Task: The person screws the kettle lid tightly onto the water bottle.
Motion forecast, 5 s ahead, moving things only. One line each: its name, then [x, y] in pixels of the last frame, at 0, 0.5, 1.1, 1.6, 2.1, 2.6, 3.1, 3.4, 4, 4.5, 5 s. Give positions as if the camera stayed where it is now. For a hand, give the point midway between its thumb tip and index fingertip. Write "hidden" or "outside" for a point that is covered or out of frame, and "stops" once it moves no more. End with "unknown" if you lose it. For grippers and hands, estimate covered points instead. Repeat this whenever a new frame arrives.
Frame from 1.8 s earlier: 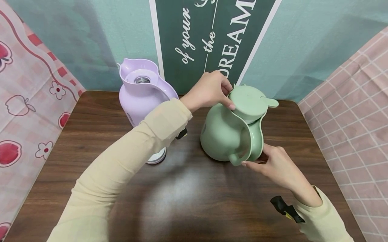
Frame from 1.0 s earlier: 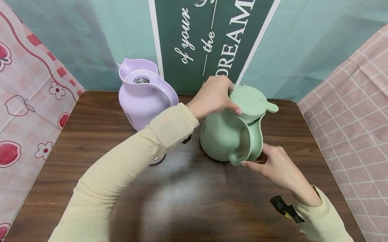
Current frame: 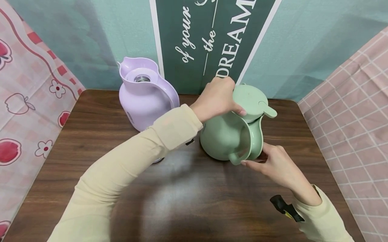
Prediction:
left hand: [242, 106] [235, 103] [244, 107] [244, 105] [245, 99] [247, 100] [242, 98] [241, 99] [236, 112] [239, 115] [236, 113]

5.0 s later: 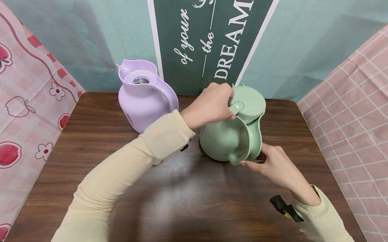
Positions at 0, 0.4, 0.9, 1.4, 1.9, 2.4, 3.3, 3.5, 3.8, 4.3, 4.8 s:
left hand: [234, 113] [225, 105] [230, 95] [228, 87] [232, 103] [235, 104] [240, 110] [241, 110] [243, 110] [238, 106] [241, 108]

